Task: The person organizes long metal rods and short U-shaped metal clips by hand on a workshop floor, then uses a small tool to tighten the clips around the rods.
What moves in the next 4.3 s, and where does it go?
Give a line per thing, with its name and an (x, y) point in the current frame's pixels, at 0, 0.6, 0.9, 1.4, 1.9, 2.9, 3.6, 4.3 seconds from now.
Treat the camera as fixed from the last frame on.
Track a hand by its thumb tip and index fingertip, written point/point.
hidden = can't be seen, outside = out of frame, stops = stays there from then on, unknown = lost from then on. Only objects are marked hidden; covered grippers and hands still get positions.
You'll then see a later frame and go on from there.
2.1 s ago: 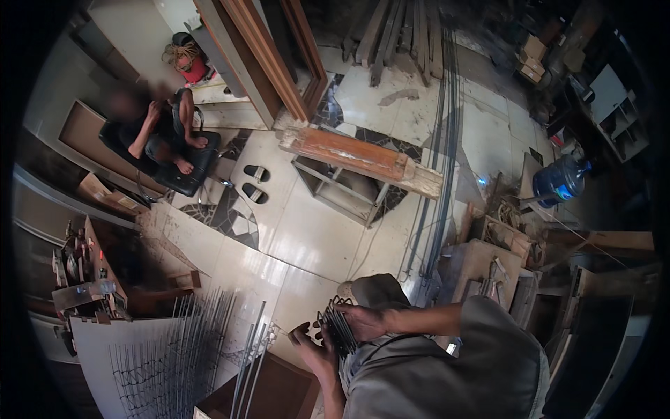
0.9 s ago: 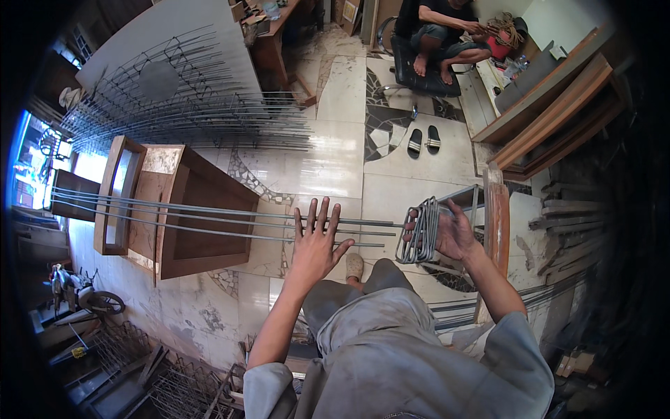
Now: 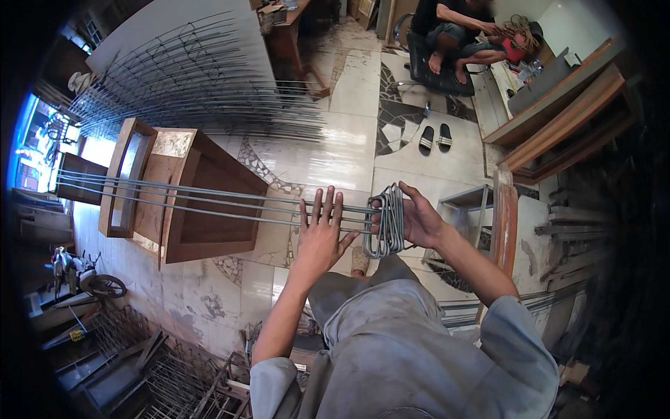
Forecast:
stack of rectangular metal stirrups: (385, 221) (412, 222) (411, 222) (415, 219) (393, 213) (397, 214) (409, 212) (447, 284)
left hand: (357, 234)/(337, 194) (366, 239)/(352, 199) (364, 227)/(351, 197) (363, 212)/(352, 210) (371, 214)/(359, 202) (402, 229)/(375, 214) (399, 252)/(381, 232) (431, 246)/(448, 277)
right hand: (405, 182)/(376, 205) (428, 184)/(405, 206) (427, 184)/(405, 206) (432, 179)/(408, 200) (420, 174)/(386, 190) (417, 187)/(389, 194) (431, 185)/(408, 191) (464, 279)/(441, 283)

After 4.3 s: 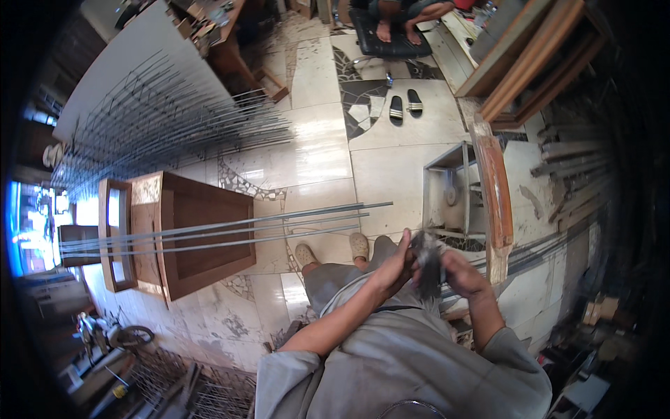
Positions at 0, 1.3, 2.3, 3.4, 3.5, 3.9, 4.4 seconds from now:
stack of rectangular metal stirrups: (426, 264) (403, 296) (403, 265) (387, 268) (386, 269) (374, 266) (367, 272)
left hand: (400, 228)/(429, 254) (405, 334)/(416, 320) (391, 310)/(391, 276) (392, 284)/(391, 277) (391, 282)/(391, 275) (381, 271)/(382, 265) (380, 277)/(378, 267)
right hand: (441, 257)/(420, 264) (438, 271)/(399, 288) (445, 250)/(393, 257) (407, 266)/(384, 269) (407, 267)/(384, 271) (422, 257)/(385, 272) (432, 246)/(422, 248)

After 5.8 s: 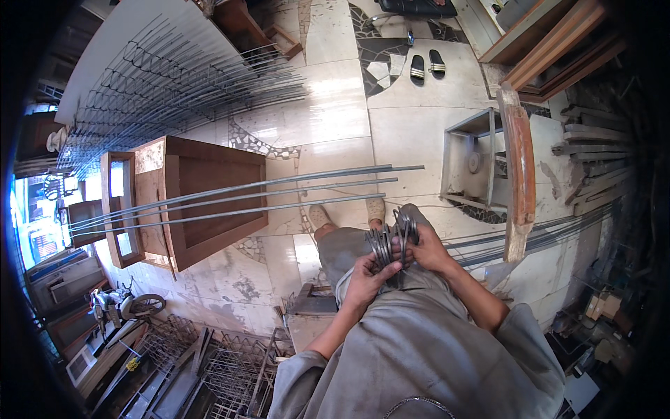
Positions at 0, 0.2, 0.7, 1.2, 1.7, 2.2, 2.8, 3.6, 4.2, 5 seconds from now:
stack of rectangular metal stirrups: (388, 245) (389, 241) (367, 238) (381, 251) (381, 247) (377, 247) (389, 243) (433, 212) (444, 174) (343, 188)
bunch of long metal rods: (220, 199) (220, 199) (220, 199) (220, 199) (220, 199) (220, 199) (220, 199) (220, 199) (220, 199) (185, 204)
left hand: (400, 263)/(402, 250) (404, 261)/(406, 251) (371, 232)/(374, 225) (371, 246)/(382, 240) (396, 251)/(398, 239) (394, 252)/(393, 237) (407, 252)/(405, 236) (460, 202)/(449, 200) (444, 224)/(429, 187) (283, 184)/(302, 165)
right hand: (397, 243)/(394, 232) (395, 243)/(391, 233) (436, 198)/(426, 209) (401, 209)/(401, 239) (401, 212)/(392, 230) (436, 229)/(416, 232) (415, 219)/(399, 214) (465, 198)/(436, 202) (480, 146)/(446, 163) (367, 161)/(337, 181)

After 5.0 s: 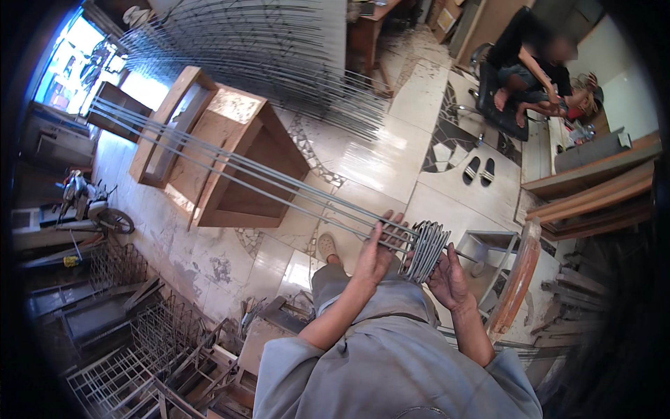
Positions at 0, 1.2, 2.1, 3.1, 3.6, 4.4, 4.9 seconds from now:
stack of rectangular metal stirrups: (424, 251) (227, 170) (230, 174) (194, 150) (185, 147) (177, 148) (167, 141)
bunch of long metal rods: (251, 173) (175, 136) stops
left hand: (377, 222)/(390, 213) (220, 178)/(220, 177) (224, 186)/(233, 187) (187, 158)/(193, 155) (175, 158)/(179, 152) (154, 170)/(165, 153) (129, 141)/(136, 140)
right hand: (453, 243)/(420, 243) (230, 170)/(231, 172) (256, 191)/(261, 187) (182, 163)/(190, 163) (182, 171)/(192, 171) (187, 143)/(195, 146) (169, 136)/(168, 144)

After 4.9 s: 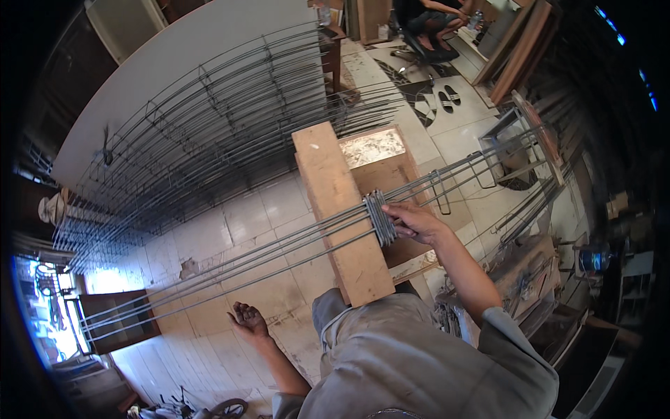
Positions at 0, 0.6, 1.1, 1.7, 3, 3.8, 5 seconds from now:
bunch of long metal rods: (309, 236) (275, 250) (253, 253) (240, 259) (290, 250) (294, 246) (305, 242)
left hand: (225, 314)/(234, 304) (186, 316)/(192, 280) (178, 312)/(183, 279) (189, 322)/(201, 310) (283, 288)/(290, 266) (280, 295)/(300, 273) (281, 306)/(300, 286)
right hand: (385, 207)/(385, 219) (386, 200)/(385, 213) (389, 210)/(402, 209) (382, 217)/(396, 211) (379, 225)/(393, 214) (380, 227)/(396, 212) (380, 209)/(374, 226)

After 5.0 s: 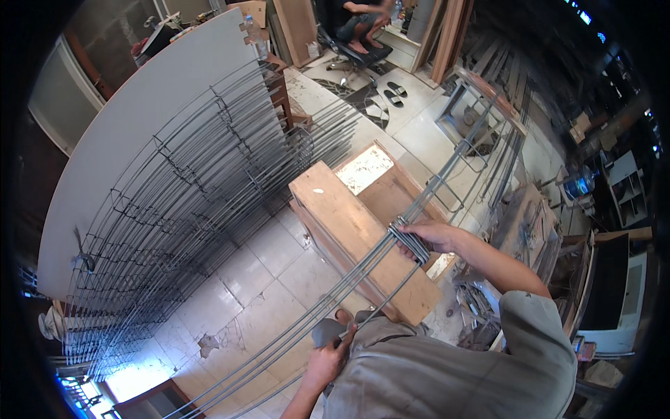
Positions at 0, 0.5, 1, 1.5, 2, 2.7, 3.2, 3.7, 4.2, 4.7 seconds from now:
stack of rectangular metal stirrups: (409, 241) (409, 238) (409, 236) (408, 236) (409, 236) (411, 229) (418, 232) (422, 232) (389, 255) (373, 270)
bunch of long metal rods: (345, 286) (339, 291) (332, 296) (333, 296) (336, 297) (337, 290) (342, 291) (335, 299) (323, 299) (322, 302)
left hand: (342, 352)/(354, 327) (328, 359)/(315, 344) (330, 358)/(325, 355) (332, 357)/(325, 351) (331, 356)/(327, 352) (329, 354)/(325, 351) (331, 354)/(325, 352) (311, 358)/(299, 339) (318, 357)/(292, 329) (319, 356)/(295, 327)
right hand: (400, 227)/(399, 243) (398, 223)/(399, 240) (401, 208)/(400, 233) (400, 211)/(400, 234) (403, 213)/(403, 231) (405, 221)/(405, 226) (414, 206)/(414, 224) (418, 203)/(419, 225) (380, 232)/(384, 251) (362, 258)/(367, 274)

